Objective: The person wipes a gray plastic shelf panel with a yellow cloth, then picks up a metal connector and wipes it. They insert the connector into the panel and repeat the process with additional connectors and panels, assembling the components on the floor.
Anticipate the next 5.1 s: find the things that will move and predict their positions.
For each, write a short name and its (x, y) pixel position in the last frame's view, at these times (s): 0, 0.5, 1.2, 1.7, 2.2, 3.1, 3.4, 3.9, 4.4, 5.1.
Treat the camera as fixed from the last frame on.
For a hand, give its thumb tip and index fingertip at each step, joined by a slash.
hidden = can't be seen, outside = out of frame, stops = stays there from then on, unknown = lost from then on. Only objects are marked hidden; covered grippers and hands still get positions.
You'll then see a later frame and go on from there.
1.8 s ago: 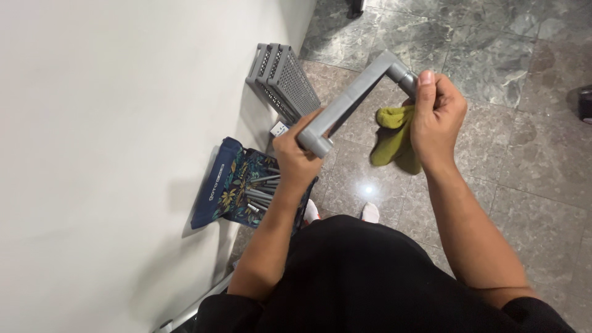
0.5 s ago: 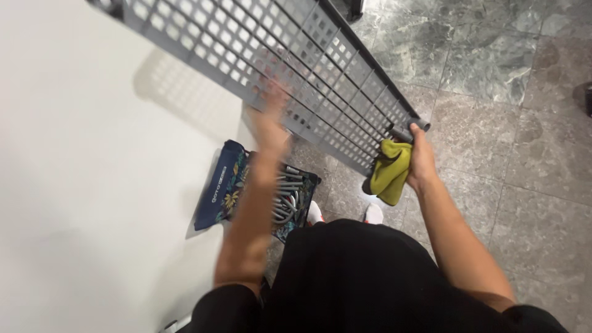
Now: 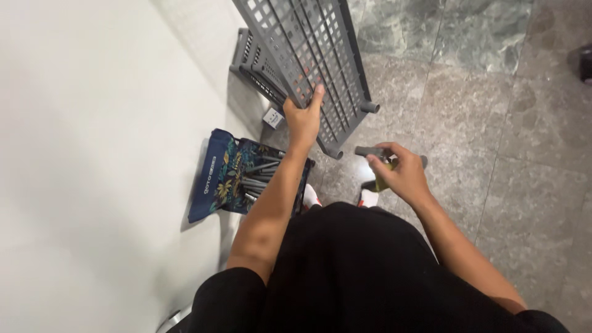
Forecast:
gray perforated plastic shelf panel: (310, 60) (315, 62) (323, 67) (341, 69) (317, 68) (322, 72) (318, 73) (327, 74) (319, 70) (356, 68)
yellow cloth: (387, 173) (425, 176) (412, 185) (375, 196) (402, 171) (401, 161) (403, 164) (397, 167) (400, 162) (427, 156)
short gray tube connector: (371, 152) (365, 158) (371, 159) (371, 158) (420, 122) (415, 127) (426, 128) (425, 128) (403, 120) (385, 145)
left hand: (319, 88)/(312, 78) (323, 89)/(317, 84) (328, 86)/(318, 81) (344, 86)/(341, 85) (324, 92)/(321, 89) (329, 103)/(326, 96) (331, 103)/(328, 95) (336, 104)/(332, 94) (333, 103)/(329, 93) (344, 119)/(342, 122)
right hand: (372, 159)/(379, 150) (363, 168)/(369, 154) (363, 167)/(369, 152) (362, 163)/(369, 150) (410, 128)/(420, 116) (435, 110)/(410, 105) (455, 126)/(409, 109) (455, 123)/(399, 118) (407, 123)/(409, 113) (419, 110)/(428, 100)

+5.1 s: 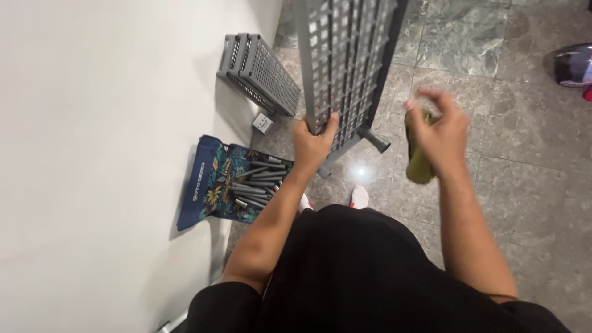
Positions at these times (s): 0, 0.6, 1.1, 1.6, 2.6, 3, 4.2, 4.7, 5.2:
gray perforated plastic shelf panel: (347, 65) (363, 75) (312, 104) (308, 85) (196, 139) (199, 134) (197, 123) stops
yellow cloth: (419, 153) (459, 80) (343, 118) (341, 89) (236, 90) (297, 106) (350, 122) (316, 53) (321, 65)
short gray tube connector: (377, 142) (336, 151) (309, 136) (304, 97) hidden hidden hidden hidden hidden
short gray tube connector: hidden hidden hidden hidden hidden hidden (281, 102) (310, 84) (300, 27)
left hand: (336, 116)/(334, 120) (322, 152)/(318, 141) (298, 140)/(280, 120) (286, 136)/(278, 127) (184, 153)/(186, 158) (184, 148)/(179, 157) (284, 102)/(278, 102) (323, 84)/(312, 79) (301, 25)/(305, 13)
right hand: (411, 106)/(419, 96) (413, 35)/(411, 30) (308, 83)/(291, 83) (311, 67)/(302, 65) (212, 85)/(203, 73) (282, 88)/(281, 79) (356, 127)/(357, 112) (320, 66)/(317, 54) (329, 58)/(323, 46)

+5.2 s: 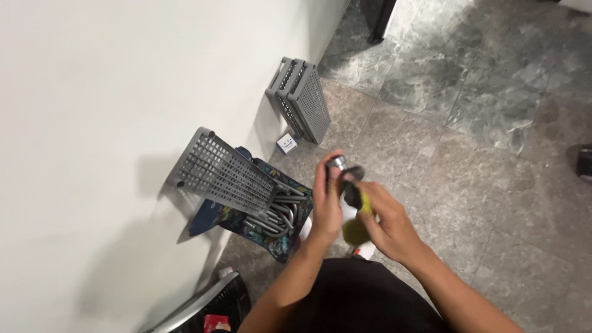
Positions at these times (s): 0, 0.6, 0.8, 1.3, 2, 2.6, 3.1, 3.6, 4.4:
yellow cloth: (354, 208) (393, 240) (394, 261) (400, 241) (394, 269) (374, 247) (372, 221) (397, 245) (385, 254)
short gray tube connector: (337, 166) (378, 221) (375, 222) (357, 218) (381, 235) (366, 209) (359, 203) (365, 235) (381, 246)
left hand: (339, 168)/(343, 151) (380, 224)/(388, 214) (380, 225)/(384, 213) (369, 224)/(365, 206) (384, 249)/(390, 219) (371, 219)/(379, 204) (349, 203)/(379, 203) (351, 224)/(377, 238) (370, 230)/(369, 221)
right hand: (364, 204)/(358, 188) (388, 217)/(387, 202) (395, 232)/(390, 205) (430, 205)/(423, 192) (394, 231)/(411, 228) (371, 235)/(379, 203) (370, 238)/(370, 211) (386, 218)/(379, 207) (387, 246)/(379, 220)

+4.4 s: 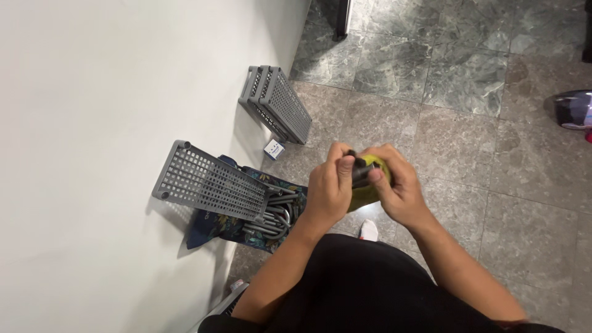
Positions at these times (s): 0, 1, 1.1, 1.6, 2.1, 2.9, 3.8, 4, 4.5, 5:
yellow cloth: (368, 182) (356, 163) (360, 164) (349, 166) (355, 156) (355, 162) (352, 166) (354, 175) (355, 176) (386, 151)
short gray tube connector: (363, 172) (347, 165) (343, 166) (320, 154) (342, 177) (344, 174) (342, 177) (350, 153) (354, 153) (362, 161)
left hand: (350, 155)/(351, 157) (348, 154)/(354, 140) (349, 152)/(352, 138) (315, 139)/(326, 146) (331, 153)/(343, 150) (328, 151)/(353, 147) (324, 156)/(350, 144) (325, 153)/(352, 145) (333, 162)/(360, 145) (374, 172)/(364, 146)
right hand: (368, 172)/(360, 156) (358, 150)/(343, 130) (359, 156)/(344, 132) (356, 180)/(357, 153) (351, 146)/(361, 134) (347, 159)/(351, 144) (341, 167)/(340, 153) (350, 171)/(350, 158) (352, 177)/(348, 160) (372, 152)/(374, 135)

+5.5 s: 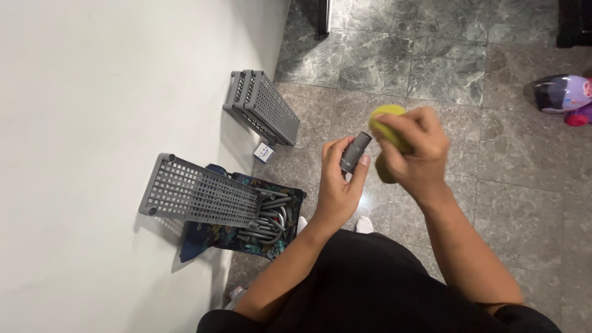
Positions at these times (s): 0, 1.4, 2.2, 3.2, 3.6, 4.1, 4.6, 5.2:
yellow cloth: (388, 134) (375, 143) (375, 163) (388, 169) (396, 173) (370, 165) (333, 160) (346, 158)
short gray tube connector: (355, 152) (357, 153) (356, 154) (372, 164) (375, 174) (350, 152) (312, 136) (321, 143)
left hand: (367, 162)/(356, 140) (365, 164)/(356, 135) (354, 161)/(344, 149) (362, 159)/(378, 155) (366, 164)/(382, 171) (346, 155)/(354, 152) (313, 146)/(328, 142) (329, 148)/(336, 140)
right hand: (378, 144)/(377, 128) (363, 136)/(363, 119) (360, 151)/(363, 144) (395, 163)/(393, 140) (382, 173)/(389, 153) (355, 158)/(363, 144) (331, 171)/(326, 145) (345, 163)/(344, 138)

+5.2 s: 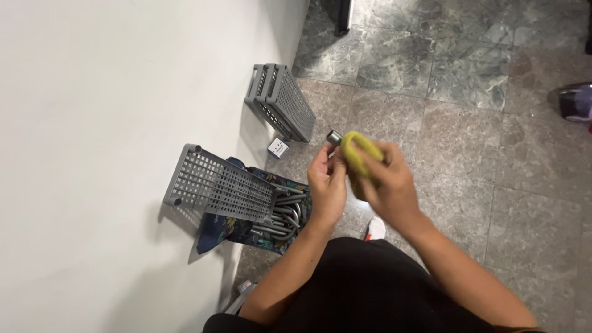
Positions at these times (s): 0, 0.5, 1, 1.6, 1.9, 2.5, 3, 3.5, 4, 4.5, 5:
yellow cloth: (359, 159) (389, 170) (373, 173) (383, 173) (374, 184) (387, 197) (373, 193) (361, 174) (369, 165) (366, 147) (371, 160)
short gray tube connector: (333, 143) (370, 164) (346, 149) (349, 155) (349, 155) (358, 151) (354, 139) (346, 138) (347, 142) (351, 153) (353, 159)
left hand: (341, 149)/(348, 141) (379, 169)/(373, 157) (345, 151)/(346, 152) (349, 159)/(350, 147) (350, 162)/(354, 146) (351, 155)/(363, 142) (354, 148)/(358, 132) (351, 142)/(356, 127) (343, 147)/(345, 128) (346, 146)/(362, 138) (360, 158)/(353, 153)
right hand: (357, 164)/(358, 139) (391, 153)/(384, 149) (366, 164)/(367, 148) (381, 165)/(378, 149) (367, 171)/(364, 160) (375, 170)/(364, 170) (368, 164)/(358, 165) (359, 164)/(353, 158) (368, 154)/(360, 138) (358, 155)/(361, 131) (370, 140)/(365, 145)

